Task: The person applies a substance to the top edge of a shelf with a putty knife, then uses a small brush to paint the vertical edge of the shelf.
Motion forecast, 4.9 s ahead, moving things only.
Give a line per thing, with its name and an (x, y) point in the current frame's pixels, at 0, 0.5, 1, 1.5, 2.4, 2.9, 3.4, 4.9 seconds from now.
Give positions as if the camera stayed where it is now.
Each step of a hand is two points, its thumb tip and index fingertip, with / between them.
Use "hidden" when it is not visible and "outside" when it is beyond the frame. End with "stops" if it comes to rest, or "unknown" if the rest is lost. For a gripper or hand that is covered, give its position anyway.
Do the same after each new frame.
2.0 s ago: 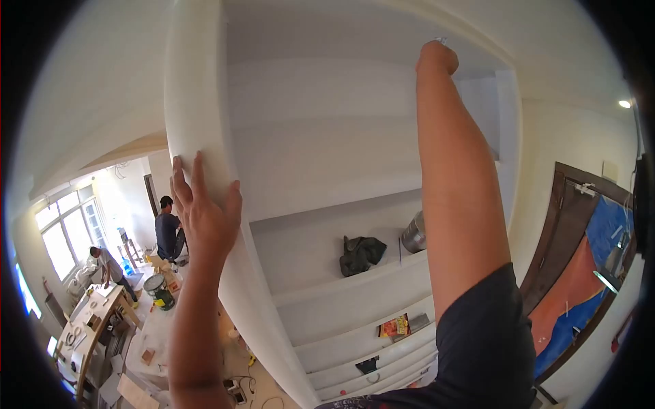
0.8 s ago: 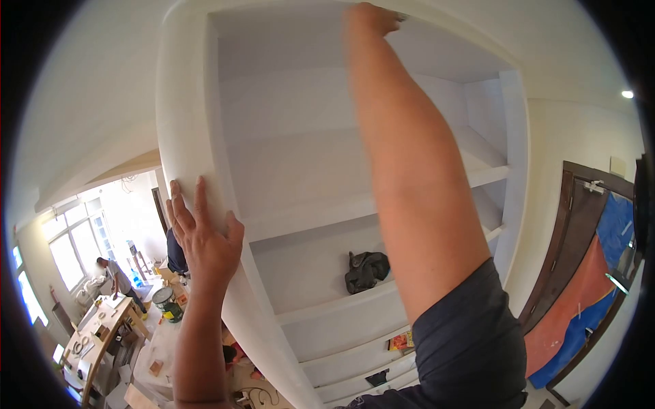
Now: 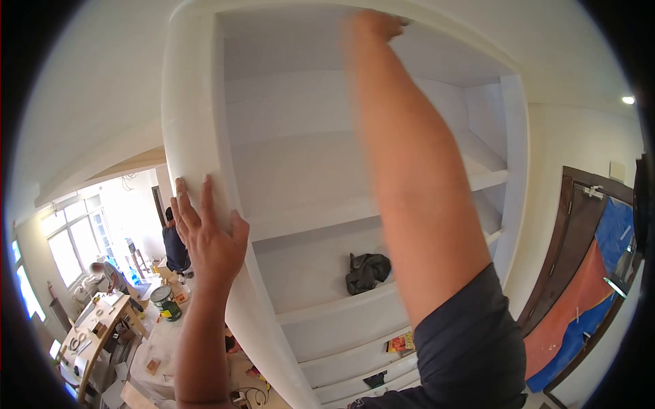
flat metal putty knife: (402, 21) (428, 27) (437, 29) (420, 19) (361, 6) (335, 12) (367, 254) (345, 290)
left hand: (226, 217)/(203, 177) (227, 217)/(203, 177) (228, 217)/(205, 177) (229, 218)/(207, 178) (231, 219)/(208, 179) (228, 219)/(206, 181) (246, 242)/(234, 215) (400, 377)/(409, 366)
right hand: (371, 12)/(385, 11) (393, 10)/(402, 14) (394, 14)/(408, 14) (395, 23)/(406, 11) (369, 31)/(363, 6) (337, 34)/(332, 15) (378, 261)/(365, 242) (448, 365)/(418, 358)

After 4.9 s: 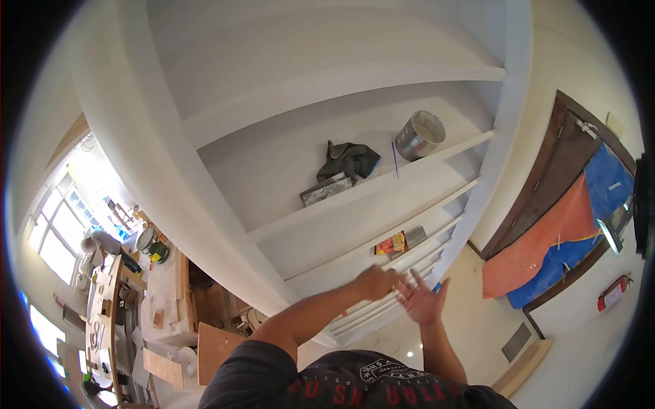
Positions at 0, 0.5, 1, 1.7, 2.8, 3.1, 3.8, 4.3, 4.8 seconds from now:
small metal paint can: (420, 136) (428, 135) (433, 125) (348, 243) (331, 273) (330, 271) (336, 229) (340, 233) (342, 234)
thin blue paintbrush: (395, 160) (395, 151) (388, 144) (294, 243) (312, 267) (309, 262) (167, 277) hidden hidden
left hand: (395, 289)/(403, 275) (398, 182)/(398, 165) (380, 158)/(382, 149) (297, 243)/(280, 232) (321, 270)/(312, 265) (314, 269)/(307, 263) (163, 289)/(138, 278) unknown
right hand: (446, 277)/(413, 267) (411, 151)/(446, 137) (409, 133)/(435, 122) (348, 266)/(367, 215) (333, 297)/(342, 252) (331, 292)/(340, 250) (328, 248)/(344, 215) stops

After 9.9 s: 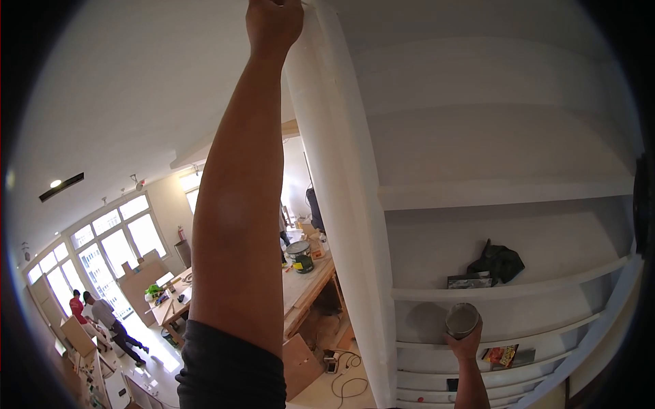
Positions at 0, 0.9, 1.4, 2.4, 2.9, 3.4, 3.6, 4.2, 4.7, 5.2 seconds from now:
small metal paint can: (462, 320) (461, 320) (462, 321) (467, 324) (465, 322) (463, 320) (448, 334) (421, 358) (420, 355) (441, 332)
thin blue paintbrush: hidden hidden hidden (390, 279) (343, 394) (377, 312) (393, 327) (403, 342) (399, 337) (332, 265)
left hand: outside outside outside (407, 302)/(417, 287) outside (385, 340)/(391, 334) (403, 338)/(405, 335) (402, 352)/(403, 349) (400, 350)/(400, 346) (342, 272)/(339, 264)
right hand: (445, 336)/(476, 312) (445, 336)/(476, 312) (445, 336)/(476, 312) (449, 332)/(474, 313) (451, 332)/(477, 315) (445, 334)/(471, 311) (430, 349)/(460, 323) (405, 374)/(434, 341) (404, 372)/(436, 339) (423, 349)/(453, 321)

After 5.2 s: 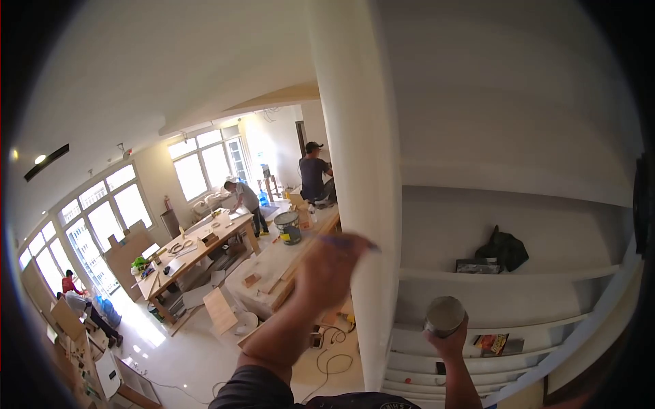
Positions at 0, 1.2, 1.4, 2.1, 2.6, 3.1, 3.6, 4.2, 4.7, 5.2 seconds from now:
small metal paint can: (444, 317) (459, 305) stops
thin blue paintbrush: (350, 243) outside outside outside outside outside outside outside outside outside
left hand: (361, 252)/(359, 242) (347, 6)/outside (343, 2)/outside (348, 4)/outside outside outside outside outside outside outside
right hand: (427, 333)/(457, 306) (444, 320)/(469, 297) (444, 320)/(470, 297) unknown

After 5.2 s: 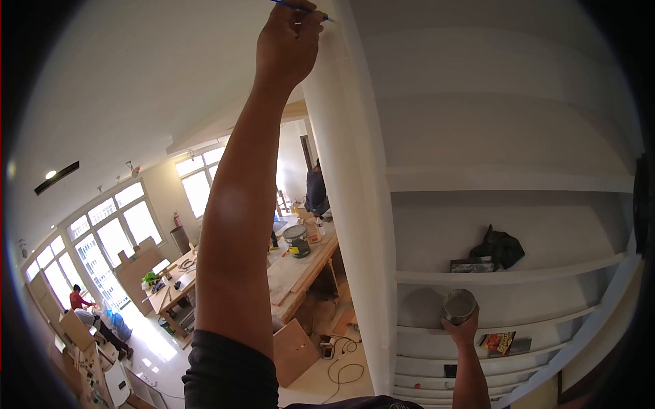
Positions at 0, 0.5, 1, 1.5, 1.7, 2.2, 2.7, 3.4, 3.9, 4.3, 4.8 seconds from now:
small metal paint can: (458, 306) (457, 313) (435, 325) (427, 325) (428, 321) (448, 284) (453, 241) (451, 245) (451, 244) (451, 243) hidden
thin blue paintbrush: (300, 8) (387, 241) (418, 307) (413, 311) (405, 301) (357, 249) (271, 16) (300, 8) (302, 9) (301, 3) (310, 2)
left hand: (317, 13)/(306, 11) (411, 249)/(409, 239) (421, 319)/(421, 314) (413, 321)/(413, 316) (412, 314)/(412, 309) (382, 253)/(381, 247) (293, 17)/(284, 16) (309, 10)/(300, 7) (312, 12)/(302, 8) (308, 6)/(301, 2) (312, 5)/(306, 1)
right hand: (444, 321)/(470, 297) (440, 328)/(464, 301) (416, 346)/(452, 308) (410, 347)/(446, 308) (411, 342)/(447, 303) (428, 307)/(465, 267) (437, 261)/(463, 226) (436, 266)/(462, 228) stops

